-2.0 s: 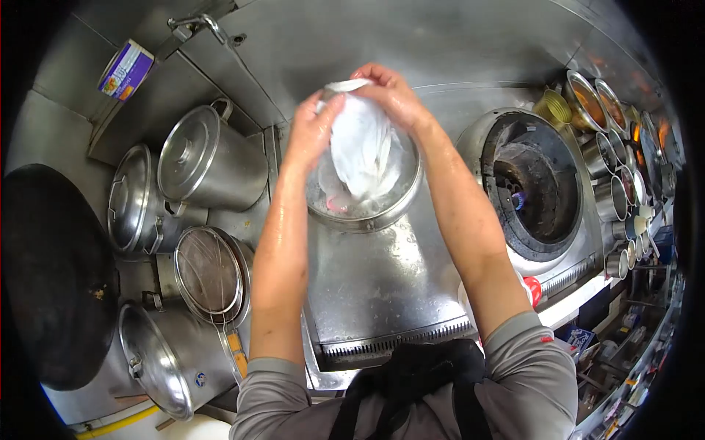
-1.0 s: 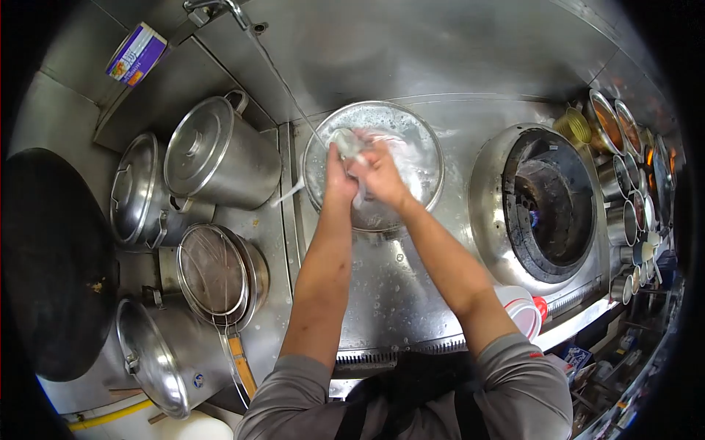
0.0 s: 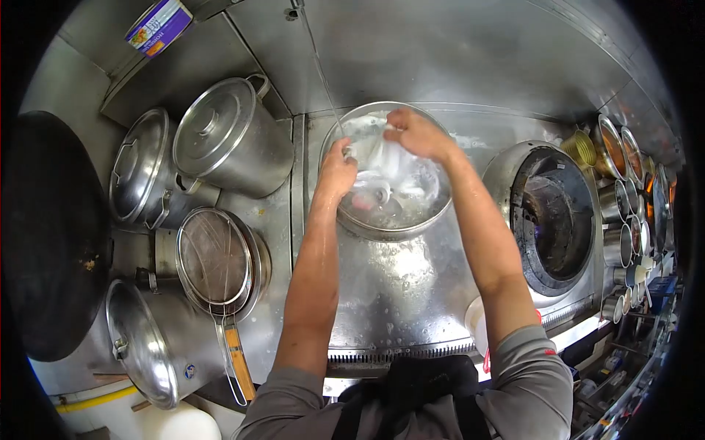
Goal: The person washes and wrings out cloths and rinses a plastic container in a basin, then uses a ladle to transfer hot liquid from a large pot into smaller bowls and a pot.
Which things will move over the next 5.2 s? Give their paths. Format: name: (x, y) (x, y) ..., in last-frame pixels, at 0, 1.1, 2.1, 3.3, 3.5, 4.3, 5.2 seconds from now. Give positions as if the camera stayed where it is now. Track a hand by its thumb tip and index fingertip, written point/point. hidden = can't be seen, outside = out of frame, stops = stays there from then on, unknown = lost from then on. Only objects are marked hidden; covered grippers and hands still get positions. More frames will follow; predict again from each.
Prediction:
white cloth: (377, 159) (370, 167) (363, 166) (397, 118) (389, 112) (385, 170) (425, 146)
left hand: (352, 157)/(347, 142) (350, 143)/(374, 136) (325, 142)/(353, 129) (431, 48)/(423, 68) (391, 38)/(400, 56) (382, 174)/(369, 165) (443, 132)/(420, 120)
right hand: (384, 132)/(391, 130) (340, 180)/(352, 180) (319, 180)/(326, 180) (389, 146)/(382, 138) (416, 150)/(413, 145) (391, 176)/(396, 171) (444, 125)/(421, 116)

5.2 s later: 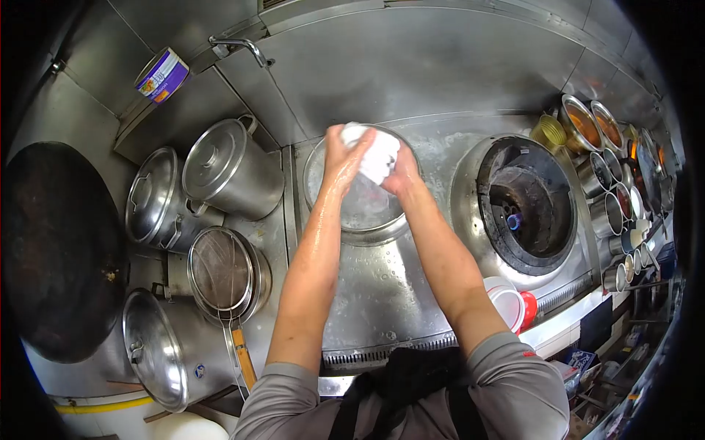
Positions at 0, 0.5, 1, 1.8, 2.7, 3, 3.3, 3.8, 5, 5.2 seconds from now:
white cloth: (374, 153) (369, 164) (364, 159) (366, 154) (364, 170) (379, 166) (375, 166) (487, 237) hidden hidden
white cloth with pink print: hidden hidden hidden hidden hidden hidden hidden hidden (352, 179) (367, 185)
left hand: (381, 138)/(367, 133) (364, 135)/(353, 137) (374, 151)/(367, 148) (355, 123)/(354, 125) (354, 126)/(354, 132) (383, 120)/(384, 113) (385, 132)/(379, 130) (376, 156)/(368, 154) (344, 140)/(335, 127) (364, 174)/(356, 157)
right hand: (389, 134)/(369, 130) (389, 136)/(358, 143) (357, 185)/(369, 161) (383, 137)/(381, 135) (368, 183)/(372, 162) (384, 179)/(363, 169) (363, 183)/(370, 169) (480, 268)/(497, 234) (396, 149)/(393, 152) (393, 145)/(392, 150)

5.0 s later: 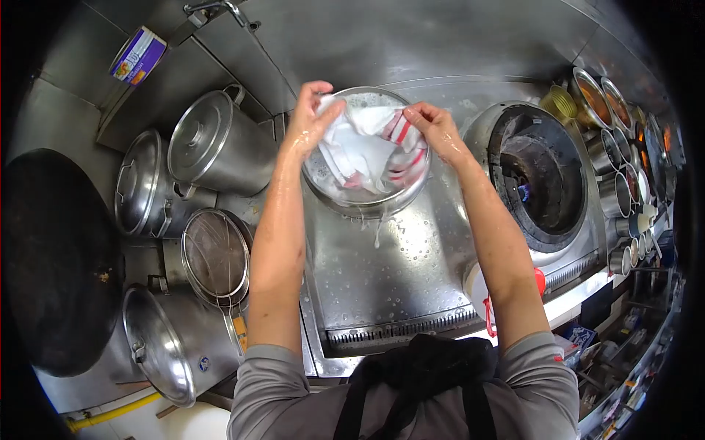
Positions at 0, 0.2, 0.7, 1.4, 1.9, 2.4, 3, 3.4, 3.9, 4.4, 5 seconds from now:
white cloth with pink print: (355, 148) (371, 153) (364, 158) (366, 120) (357, 147) (333, 103) (367, 153) (361, 152) (357, 126) (364, 158) (360, 145)
red-striped cloth: (404, 143) (397, 135) (413, 159) stops
left hand: (344, 104)/(333, 90) (367, 141)/(356, 123) (351, 137)/(344, 124) (337, 118)/(335, 117) (350, 135)/(349, 123) (285, 38)/(304, 34) (343, 126)/(360, 127) (358, 143)/(347, 134) (322, 113)/(322, 109) (356, 143)/(351, 137) (346, 143)/(334, 143)
right hand: (404, 114)/(400, 117) (399, 109)/(398, 115) (376, 134)/(378, 132) (390, 83)/(386, 68) (371, 141)/(363, 120) (382, 133)/(380, 127) (347, 135)/(358, 140) (359, 145)/(360, 142) (384, 91)/(384, 89) (377, 151)/(374, 149) (370, 140)/(369, 131)

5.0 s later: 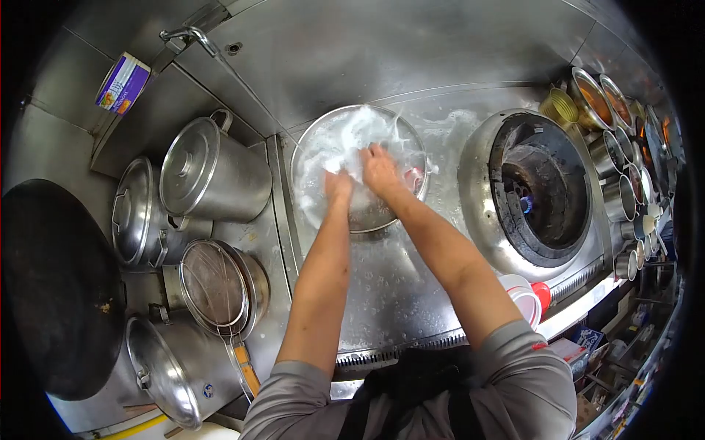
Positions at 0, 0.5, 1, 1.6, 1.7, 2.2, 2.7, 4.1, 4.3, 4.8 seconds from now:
white cloth with pink print: (355, 167) (345, 130) (374, 171) (383, 238) (383, 251) (397, 287) (543, 348) hidden hidden hidden
left hand: (340, 166)/(328, 165) (327, 135)/(322, 119) (357, 141)/(367, 141) (396, 214)/(395, 187) (402, 236)/(402, 200) (415, 270)/(414, 272) (559, 338)/(549, 328) unknown
right hand: (364, 162)/(363, 153) (354, 138)/(358, 118) (382, 139)/(368, 141) (369, 238)/(349, 233) (364, 264)/(350, 247) (392, 310)/(403, 290) (584, 385)/(600, 371) (666, 302)/(666, 301) unknown

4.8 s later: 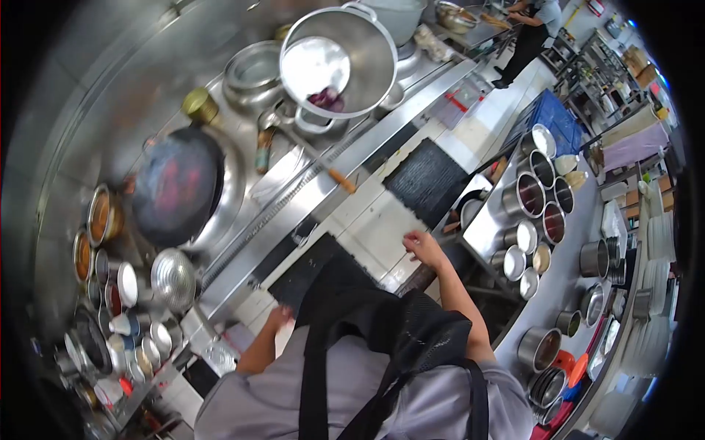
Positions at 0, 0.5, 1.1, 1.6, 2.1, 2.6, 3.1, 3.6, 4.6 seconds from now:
steel ladle with wooden handle: (306, 150) (306, 150) (306, 150) (306, 150) (335, 181) (303, 139) (252, 134) outside (421, 3)
left hand: (290, 310)/(289, 316) (313, 205)/(313, 211) (397, 209)/(397, 214) (400, 186)/(400, 194) (343, 176)/(344, 185) (335, 176)/(336, 178) (305, 228)/(304, 227) (305, 172)/(303, 170) (298, 111)/(286, 117)
right hand: (404, 241)/(405, 241) (444, 125)/(439, 137) (455, 87)/(452, 89) (455, 96)/(451, 105) (423, 116)/(425, 122) (310, 160)/(313, 156) (286, 159)/(282, 151) (415, 27)/(415, 21) outside

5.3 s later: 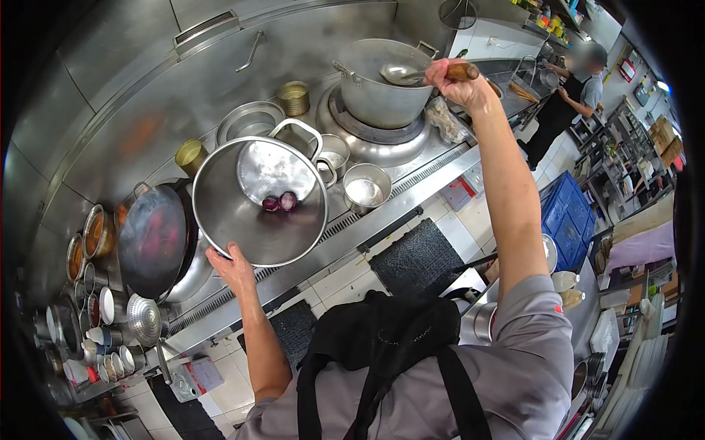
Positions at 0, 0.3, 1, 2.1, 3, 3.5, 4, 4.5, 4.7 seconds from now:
steel ladle with wooden handle: (425, 75) (414, 60) (371, 115) (414, 113) (420, 73) (389, 48) (353, 77) (357, 146) (361, 156)
left hand: (231, 244)/(221, 245) (231, 239)/(220, 241) (213, 307)/(214, 301) (277, 339)/(278, 344) (286, 347)/(287, 349) (285, 351)/(288, 355) (286, 360)/(287, 363) stops
right hand: (442, 61)/(439, 66) (429, 47)/(417, 59) (379, 105)/(384, 114) (417, 150)/(426, 132) (434, 60)/(427, 69) (402, 32)/(392, 44) (367, 64)/(374, 72) (362, 155)/(367, 160) (365, 171)/(367, 173)

